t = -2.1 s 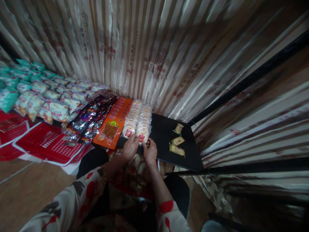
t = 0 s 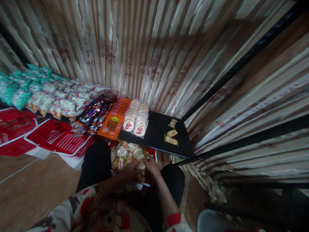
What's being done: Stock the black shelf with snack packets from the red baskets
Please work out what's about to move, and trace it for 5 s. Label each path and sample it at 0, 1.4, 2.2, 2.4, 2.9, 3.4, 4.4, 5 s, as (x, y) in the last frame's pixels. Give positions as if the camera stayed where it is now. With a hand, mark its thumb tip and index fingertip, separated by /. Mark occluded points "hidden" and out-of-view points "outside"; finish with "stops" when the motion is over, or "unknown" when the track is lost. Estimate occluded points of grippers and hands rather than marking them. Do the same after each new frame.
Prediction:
round white rice cracker packet: (141, 166) (133, 153) (131, 154) (132, 149) (129, 138) (129, 131) (129, 127) (130, 125)
left hand: (141, 171)/(142, 163) (131, 150)/(132, 152) (130, 148)/(130, 147) (128, 144)/(128, 141) (126, 137)/(125, 133) (125, 130)/(127, 128) (127, 133)/(128, 126) (129, 129)/(130, 123)
right hand: (144, 159)/(143, 156) (135, 150)/(134, 154) unknown

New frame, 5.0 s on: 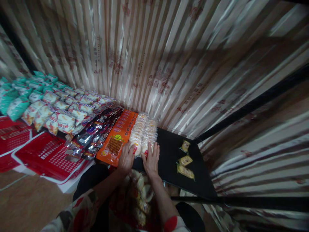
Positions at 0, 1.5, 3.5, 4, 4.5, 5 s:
round white rice cracker packet: hidden (123, 180) (134, 190) (142, 178) (149, 161) (147, 155)
left hand: (132, 153)/(135, 146) (120, 187)/(122, 178) (130, 203)/(136, 202) (134, 183)/(136, 176) (140, 165)/(142, 161) (140, 168)/(146, 161)
right hand: (143, 152)/(149, 143) (130, 190)/(127, 182) (140, 190)/(138, 185) (149, 180)/(148, 172) (153, 163)/(154, 156) (153, 160)/(155, 154)

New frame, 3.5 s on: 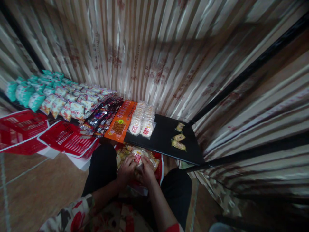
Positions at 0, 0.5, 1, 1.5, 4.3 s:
round white rice cracker packet: (137, 157) (143, 148) (148, 137) (147, 133) (146, 133)
left hand: (134, 165)/(139, 165) (136, 152)/(138, 148) (141, 140)/(142, 138) (141, 142)/(146, 137) (130, 149)/(127, 155)
right hand: (142, 157)/(141, 155) (148, 148)/(148, 145) (151, 138)/(153, 134) (151, 137)/(154, 133) unknown

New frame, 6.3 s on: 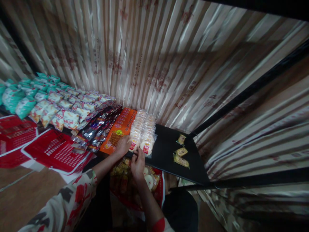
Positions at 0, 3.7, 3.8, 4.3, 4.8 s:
round white rice cracker packet: hidden (147, 177) (146, 176) (145, 173) (141, 160)
left hand: (130, 142)/(131, 139) (145, 179)/(143, 182) (145, 178)/(143, 181) (144, 174)/(142, 173) (137, 159)/(137, 153)
right hand: (136, 156)/(137, 147) (146, 185)/(147, 184) (146, 184)/(146, 183) (148, 178)/(150, 172) (146, 165)/(145, 161)

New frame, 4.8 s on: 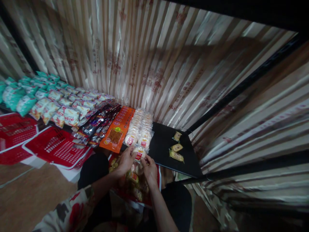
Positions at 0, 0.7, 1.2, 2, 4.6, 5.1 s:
round white rice cracker packet: (139, 154) (142, 147) (142, 146) (142, 143) stops
round white rice cracker packet: hidden hidden hidden hidden (141, 171) (131, 151)
left hand: (135, 153)/(135, 148) (137, 151)/(139, 142) (140, 147)/(135, 136) (140, 145)/(135, 135) (138, 180)/(140, 169) (129, 158)/(127, 148)
right hand: (143, 158)/(143, 156) (145, 151)/(145, 152) (147, 147)/(152, 143) (145, 142)/(152, 139) (147, 172)/(143, 169) (135, 152)/(134, 150)

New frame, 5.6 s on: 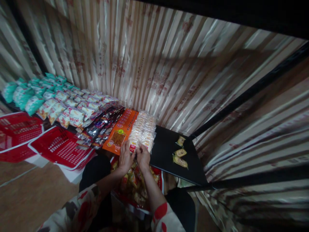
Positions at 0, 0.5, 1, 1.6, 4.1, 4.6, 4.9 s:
left hand: (133, 150)/(129, 140) (133, 151)/(131, 140) (134, 149)/(132, 138) (135, 152)/(133, 141) (125, 174)/(126, 166) (138, 184)/(139, 176) (140, 188)/(141, 174)
right hand: (138, 148)/(137, 145) (143, 152)/(147, 144) (145, 150)/(148, 142) (146, 152)/(150, 144) (146, 181)/(145, 177) (152, 183)/(150, 176) (150, 182)/(149, 175)

